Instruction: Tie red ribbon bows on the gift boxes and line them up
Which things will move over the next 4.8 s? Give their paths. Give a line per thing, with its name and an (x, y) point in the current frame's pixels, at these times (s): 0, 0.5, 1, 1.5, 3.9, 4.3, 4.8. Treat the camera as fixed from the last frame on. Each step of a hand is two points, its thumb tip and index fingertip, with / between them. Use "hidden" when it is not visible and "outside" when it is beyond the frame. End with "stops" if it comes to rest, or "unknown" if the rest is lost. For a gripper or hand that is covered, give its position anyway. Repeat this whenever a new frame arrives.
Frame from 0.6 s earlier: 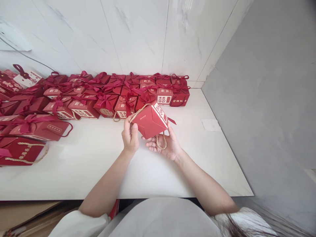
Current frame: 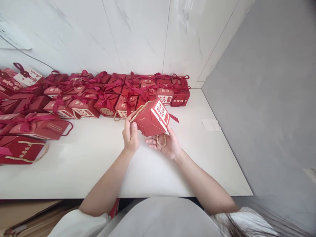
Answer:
red gift box with white double-happiness label: (152, 118) (152, 118) (152, 118) (155, 116) (161, 128) (152, 123) (159, 121)
left hand: (134, 123)/(136, 112) (134, 123)/(136, 113) (135, 123)/(136, 113) (140, 126)/(143, 116) (152, 139)/(146, 120) (151, 140)/(146, 119) (143, 124)/(140, 118)
right hand: (166, 122)/(148, 129) (166, 122)/(147, 130) (165, 122)/(147, 129) (163, 127)/(159, 118) (169, 121)/(162, 119) (170, 134)/(165, 116) (164, 132)/(171, 112)

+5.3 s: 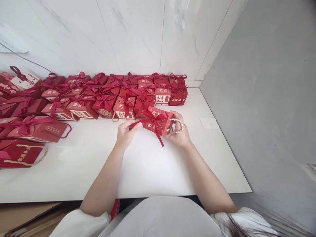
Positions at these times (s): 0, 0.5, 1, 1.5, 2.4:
red gift box with white double-happiness label: (156, 121) (159, 120) (157, 122) (156, 123) (149, 134)
left hand: (141, 123)/(141, 124) (146, 127)/(149, 133) (140, 122)/(144, 132) (141, 122)/(143, 128) (138, 123)/(135, 126)
right hand: (163, 131)/(170, 111) (164, 130)/(173, 111) (162, 132)/(172, 111) (160, 135)/(170, 113) (156, 145)/(157, 122)

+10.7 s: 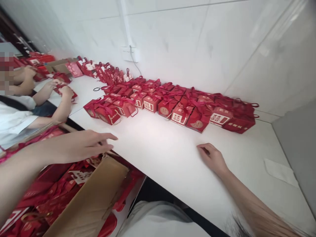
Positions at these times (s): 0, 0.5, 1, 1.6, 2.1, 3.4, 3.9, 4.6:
red gift box with round gold emblem and rope handles: (199, 118) (199, 118) (199, 118) (199, 117) (202, 128) (214, 133) (211, 138) (214, 139)
left hand: (109, 147)/(107, 144) (189, 133)/(184, 132) (201, 136)/(192, 140) (186, 119)/(186, 118) (191, 115)/(188, 116) (203, 134)/(198, 137) (196, 126)/(196, 134) (204, 131)/(196, 137)
right hand: (200, 148)/(198, 148) (206, 130)/(209, 123) (216, 117)/(210, 112) (226, 115)/(210, 110) (223, 129)/(218, 126) (228, 138)/(221, 139) (237, 138)/(228, 142) (216, 141)/(214, 133)

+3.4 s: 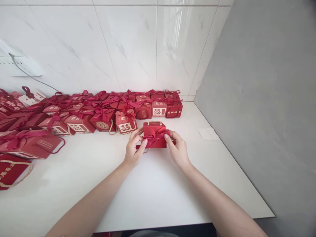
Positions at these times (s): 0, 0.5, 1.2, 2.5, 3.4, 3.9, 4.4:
red gift box with round gold emblem and rope handles: (155, 135) (154, 142) (157, 142) (153, 138) (154, 134) stops
left hand: (146, 141)/(144, 146) (136, 136)/(142, 143) (145, 138)/(142, 147) (150, 151)/(139, 125) (143, 137)/(148, 129) stops
right hand: (166, 135)/(163, 137) (172, 131)/(169, 137) (159, 142)/(155, 135) (161, 147)/(160, 128) (162, 141)/(163, 124) stops

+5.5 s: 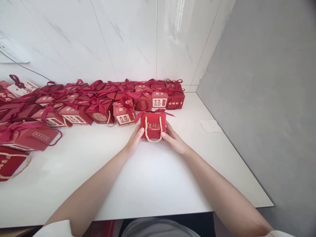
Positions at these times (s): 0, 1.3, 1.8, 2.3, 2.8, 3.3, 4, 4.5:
left hand: (143, 127)/(147, 121) (143, 131)/(150, 123) (142, 136)/(150, 124) (141, 129)/(149, 122) (141, 128)/(150, 125) (142, 126)/(147, 122) (139, 126)/(146, 121) (136, 125)/(148, 122)
right hand: (161, 133)/(163, 116) (166, 129)/(165, 118) (167, 134)/(167, 116) (162, 134)/(164, 116) (162, 133)/(164, 117) (162, 133)/(168, 114) (162, 130)/(164, 119) (160, 133)/(161, 120)

